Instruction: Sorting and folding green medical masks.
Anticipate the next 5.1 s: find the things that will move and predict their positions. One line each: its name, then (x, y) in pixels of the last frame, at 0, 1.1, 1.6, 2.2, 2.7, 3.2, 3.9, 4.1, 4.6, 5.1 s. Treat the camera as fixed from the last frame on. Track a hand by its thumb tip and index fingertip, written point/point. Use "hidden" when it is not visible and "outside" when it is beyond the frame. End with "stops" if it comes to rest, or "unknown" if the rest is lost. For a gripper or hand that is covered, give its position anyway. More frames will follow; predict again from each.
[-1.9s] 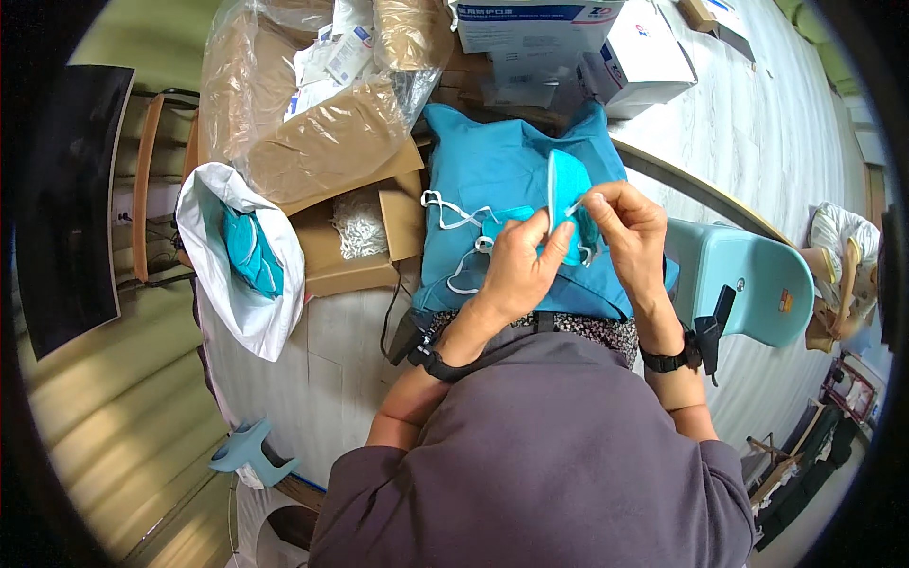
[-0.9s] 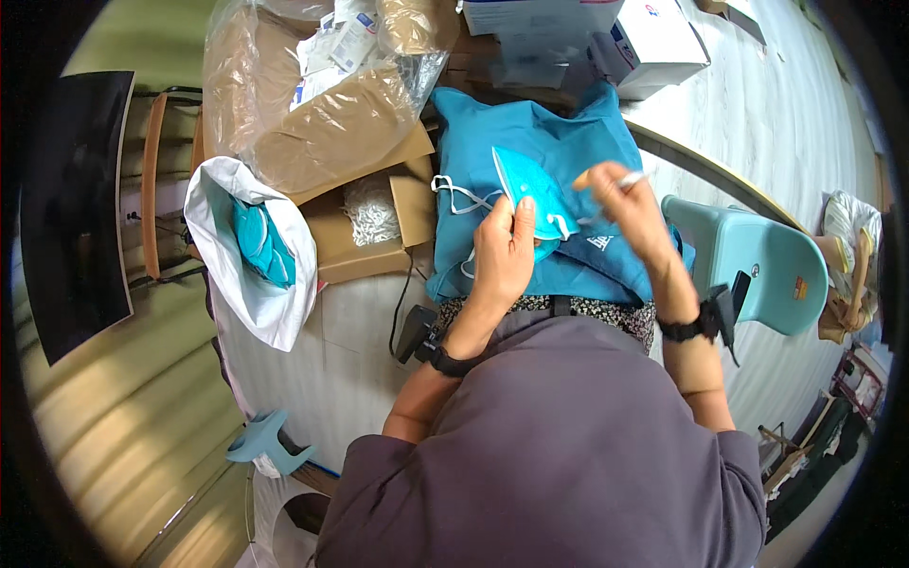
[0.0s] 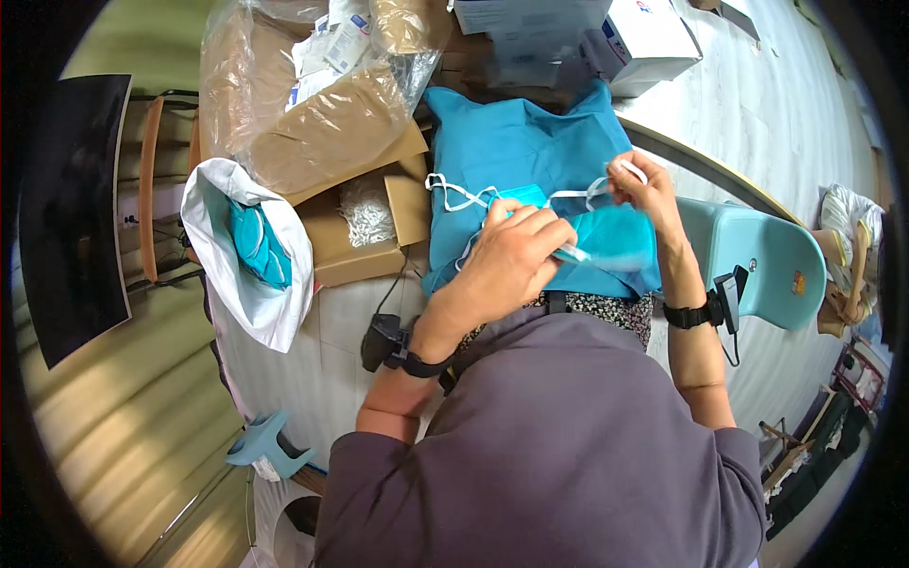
teal folded mask: (608, 239) (558, 265) (569, 271) (555, 268) (404, 220) hidden hidden hidden hidden hidden
teal folded mask: (523, 197) (523, 197) (523, 197) (523, 197) (523, 197) (523, 197) (506, 172) (501, 166) (526, 179) (549, 227)
bunch of white elastic straps: (608, 182) (561, 218) (593, 195) (585, 198) (579, 201) (588, 201) (582, 196) (546, 183) (540, 213) (580, 170)
left hand: (559, 258)/(561, 245) (563, 263)/(562, 275) (571, 285)/(569, 293) (558, 247)/(559, 258) (390, 230)/(407, 231) (338, 211)/(342, 209) (470, 186)/(465, 180) (457, 172)/(454, 170) (531, 202)/(522, 206) (530, 224)/(529, 222)
right hand: (613, 166)/(609, 173) (568, 228)/(561, 238) (619, 173)/(612, 181) (560, 248)/(570, 248) (591, 198)/(605, 220) (600, 198)/(608, 217) (601, 191)/(594, 202) (538, 195)/(541, 204) (530, 222)/(545, 221) (592, 175)/(604, 180)

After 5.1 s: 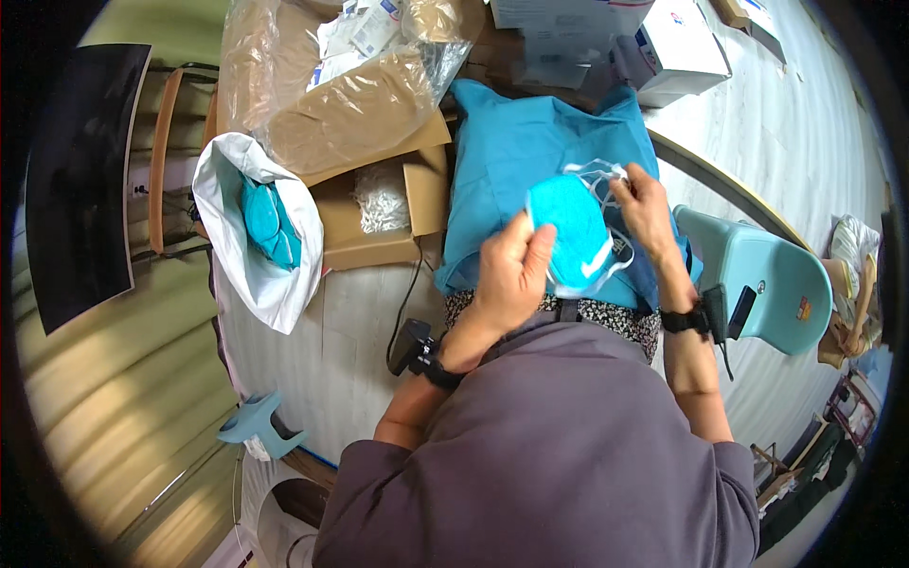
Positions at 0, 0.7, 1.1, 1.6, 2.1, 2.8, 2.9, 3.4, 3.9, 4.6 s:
teal folded mask: (571, 231) (518, 195) (529, 206) (542, 204) (558, 208) (546, 197) (551, 211) (533, 208) (551, 234) (347, 207)
bunch of white elastic straps: (602, 176) (559, 219) (561, 211) (600, 175) (604, 195) (571, 188) (575, 182) (603, 175) (578, 211) (606, 176)
left hand: (553, 227)/(551, 224) (514, 188)/(512, 206) (544, 218)/(543, 234) (504, 194)/(535, 217) (527, 221)/(525, 205) (545, 217)/(544, 219) (551, 226)/(549, 227) (524, 220)/(522, 225) (553, 226)/(540, 240) (333, 217)/(346, 220)
right hand: (614, 181)/(625, 188) (548, 234)/(546, 231) (549, 236)/(551, 233) (583, 208)/(587, 186) (584, 205)/(584, 205) (557, 206)/(568, 207) (569, 191)/(581, 192) (600, 187)/(597, 184) (564, 235)/(576, 232) (649, 168)/(656, 178)

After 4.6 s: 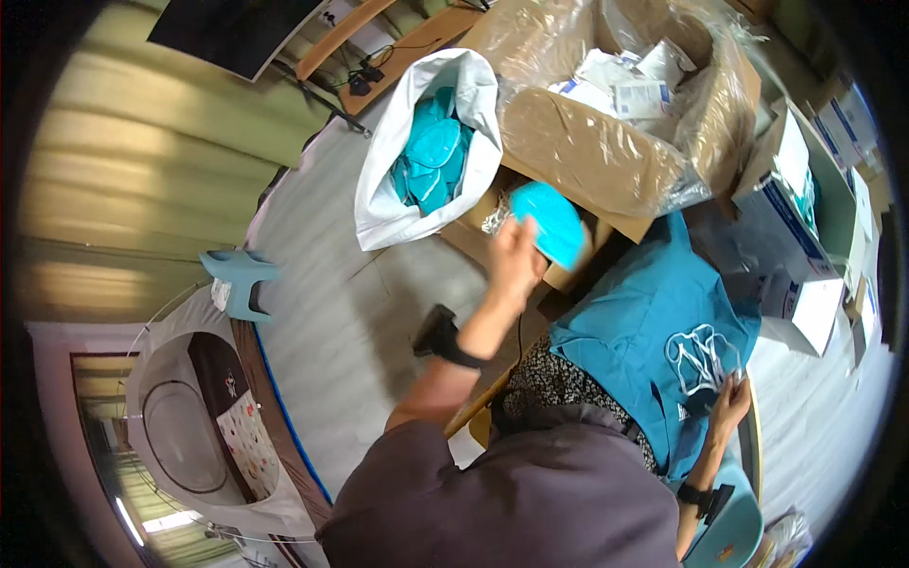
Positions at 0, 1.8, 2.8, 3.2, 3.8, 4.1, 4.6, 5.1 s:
bunch of white elastic straps: (702, 358) (508, 196) hidden hidden hidden hidden hidden hidden
blue fabric bag: (660, 327) (660, 327) (645, 353) (653, 348) stops
bunch of teal masks: hidden hidden (810, 203) (810, 203) (810, 203) (799, 211) (781, 218) (840, 190)
left hand: (531, 218)/(537, 231) (511, 168)/(483, 164) (571, 398)/(567, 388) (591, 335)/(580, 322) (658, 374)/(653, 367) (657, 364)/(654, 361) stops
right hand: (732, 377)/(730, 387) (725, 400)/(719, 392) (650, 474)/(647, 481) (685, 461)/(688, 460) (821, 229)/(821, 230) (790, 198)/(811, 184) (778, 191)/(787, 186) (855, 189)/(860, 171)

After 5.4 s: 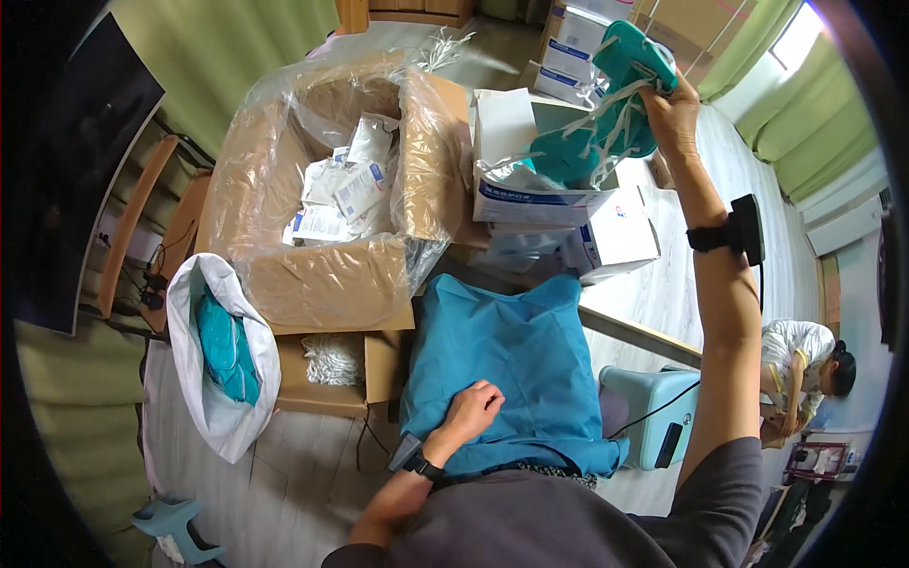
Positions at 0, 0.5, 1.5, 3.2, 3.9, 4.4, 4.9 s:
bunch of teal masks: (611, 111) (760, 236) (504, 413) (510, 427) stops
teal folded mask: hidden hidden (479, 365) (618, 354) (629, 311) (566, 382) (556, 389)
white elastic straps: hidden hidden (431, 357) (574, 353) (562, 391) (513, 388) (532, 408)
left hand: (502, 399)/(498, 400) (510, 374)/(522, 346) (449, 361)/(455, 354) (564, 370)/(560, 344) (540, 417)/(542, 435) (494, 366)/(550, 369) (531, 373)/(561, 398)
right hand: (643, 84)/(644, 60) (784, 259)/(788, 218) (539, 465)/(511, 449) (656, 361)/(653, 340) (653, 315)/(645, 321) (569, 359)/(569, 374) (565, 404)/(560, 386)

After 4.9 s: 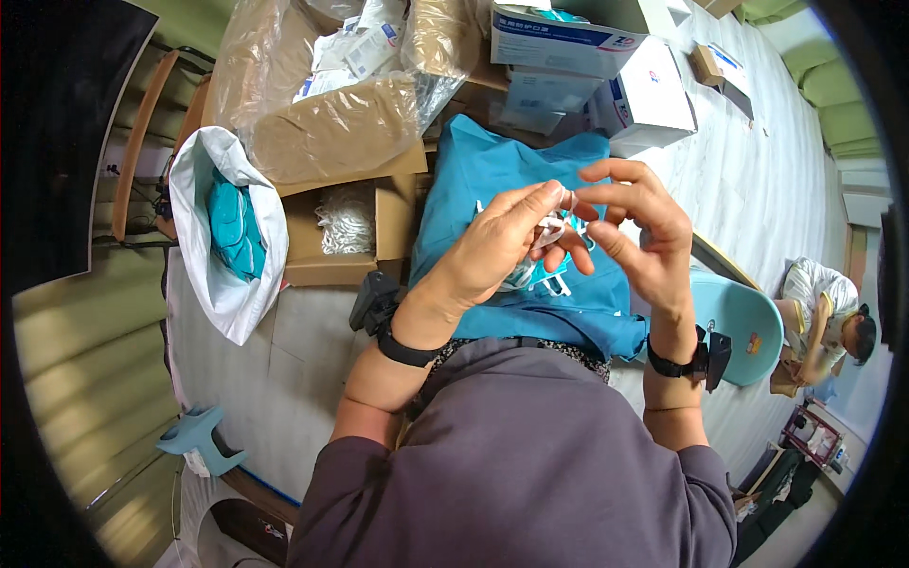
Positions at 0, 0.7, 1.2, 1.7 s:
teal folded mask: (582, 220) (550, 203) stops
white elastic straps: (552, 227) (570, 242) (586, 233) (588, 288)
left hand: (551, 178)/(589, 221) (572, 207)/(578, 267) (597, 249)/(579, 285) (577, 292)/(555, 323)
right hand: (593, 224)/(587, 197) (585, 248)/(566, 205) (591, 230)/(596, 266) (600, 263)/(640, 285)

